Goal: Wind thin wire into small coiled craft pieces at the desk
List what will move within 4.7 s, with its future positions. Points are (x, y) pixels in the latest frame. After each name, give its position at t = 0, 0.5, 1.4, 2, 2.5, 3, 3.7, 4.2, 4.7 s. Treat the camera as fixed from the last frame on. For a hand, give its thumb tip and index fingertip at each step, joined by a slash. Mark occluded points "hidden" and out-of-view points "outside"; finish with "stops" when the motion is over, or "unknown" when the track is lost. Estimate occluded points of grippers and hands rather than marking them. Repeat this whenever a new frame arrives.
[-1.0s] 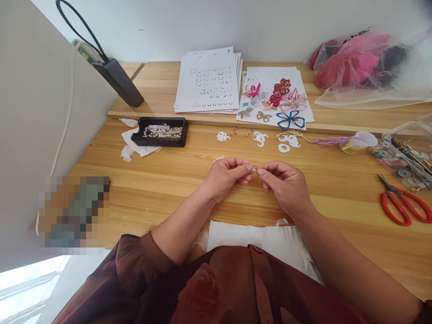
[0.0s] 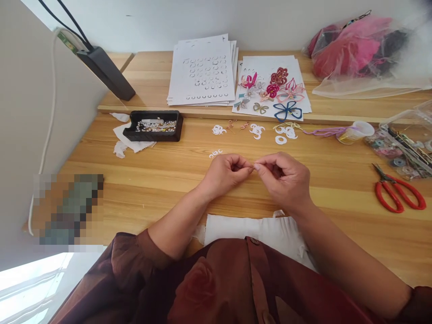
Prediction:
left hand: (253, 170)/(250, 171) (256, 165)/(250, 167) (249, 163)/(249, 165) (259, 166)/(253, 168) (255, 158)/(248, 162) (255, 157)/(251, 161) (251, 153)/(252, 159) (252, 154)/(251, 154) (254, 157)/(252, 157)

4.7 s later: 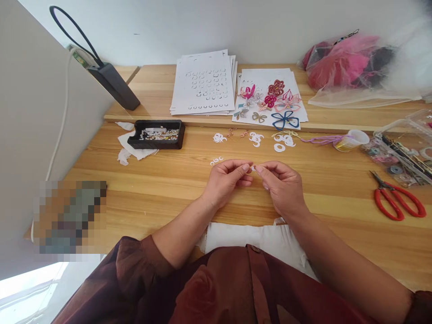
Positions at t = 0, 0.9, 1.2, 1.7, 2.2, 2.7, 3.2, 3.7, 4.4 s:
small white crescent craft piece wound with thin gold wire: (253, 167) (253, 168) (248, 166) (249, 167) (248, 170) (254, 176) (250, 171) (244, 163) (252, 176)
left hand: (253, 165)/(251, 165) (256, 168)/(250, 170) (250, 162)/(245, 167) (250, 166)/(246, 168) (249, 168)/(246, 170) (254, 177)/(250, 179) (254, 167)/(248, 171) (247, 161)/(241, 164) (253, 177)/(249, 178)
right hand: (257, 167)/(257, 171) (255, 168)/(256, 172) (253, 170)/(255, 172) (253, 175)/(249, 173) (256, 175)/(252, 174) (257, 169)/(256, 169) (252, 172)/(254, 173) (249, 174)/(250, 174) (256, 171)/(257, 171)

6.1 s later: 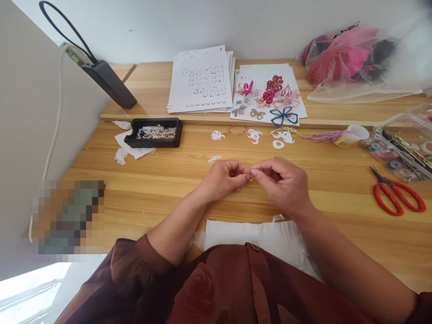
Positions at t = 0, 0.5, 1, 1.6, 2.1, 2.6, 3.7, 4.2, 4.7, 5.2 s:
small white crescent craft piece wound with thin gold wire: (252, 175) (250, 167) (242, 161) (250, 174) (251, 168) (247, 165) (249, 169) (249, 166) (251, 171) (250, 167)
left hand: (254, 177)/(248, 178) (252, 163)/(245, 167) (245, 158)/(239, 161) (253, 176)/(247, 176) (253, 165)/(248, 169) (248, 160)/(245, 163) (253, 166)/(248, 168) stops
right hand: (256, 170)/(254, 172) (252, 167)/(254, 168) (249, 174)/(248, 173) (253, 169)/(254, 169) (248, 168)/(253, 171) (252, 168)/(254, 166) (253, 169)/(250, 163) (256, 165)/(253, 159) (257, 167)/(254, 164) (257, 167)/(253, 164)

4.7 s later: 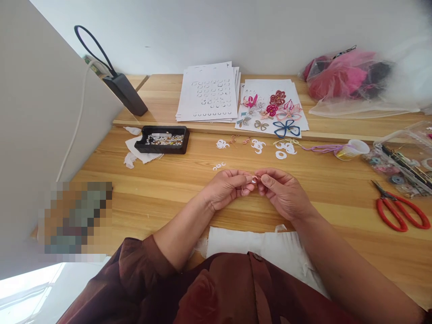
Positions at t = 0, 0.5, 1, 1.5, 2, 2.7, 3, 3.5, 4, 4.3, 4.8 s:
right hand: (261, 177)/(258, 174) (261, 176)/(257, 173) (257, 178)/(258, 179) (260, 176)/(256, 176) (259, 179)/(258, 178) (263, 173)/(256, 173) (260, 175)/(259, 177) (275, 166)/(271, 163) (280, 170)/(276, 161) (263, 183)/(263, 163) (256, 186)/(257, 165)

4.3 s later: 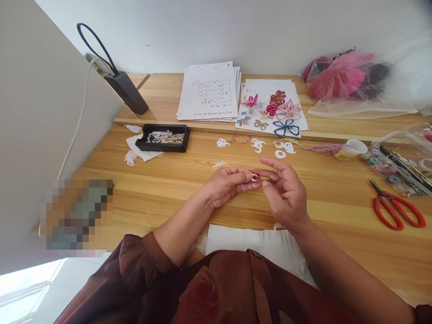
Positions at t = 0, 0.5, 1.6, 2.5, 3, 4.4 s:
small white crescent craft piece wound with thin gold wire: (254, 177) (256, 181) (254, 176) (257, 175) (264, 174) (310, 169)
left hand: (255, 174)/(254, 177) (259, 177)/(256, 180) (257, 176)/(253, 177) (253, 166)/(251, 168) (255, 171)/(256, 176) (269, 191)/(272, 189)
right hand: (262, 181)/(263, 161) (255, 185)/(256, 164) (256, 175)/(258, 179) (257, 173)/(260, 176) (265, 172)/(268, 172) (309, 166)/(312, 169)

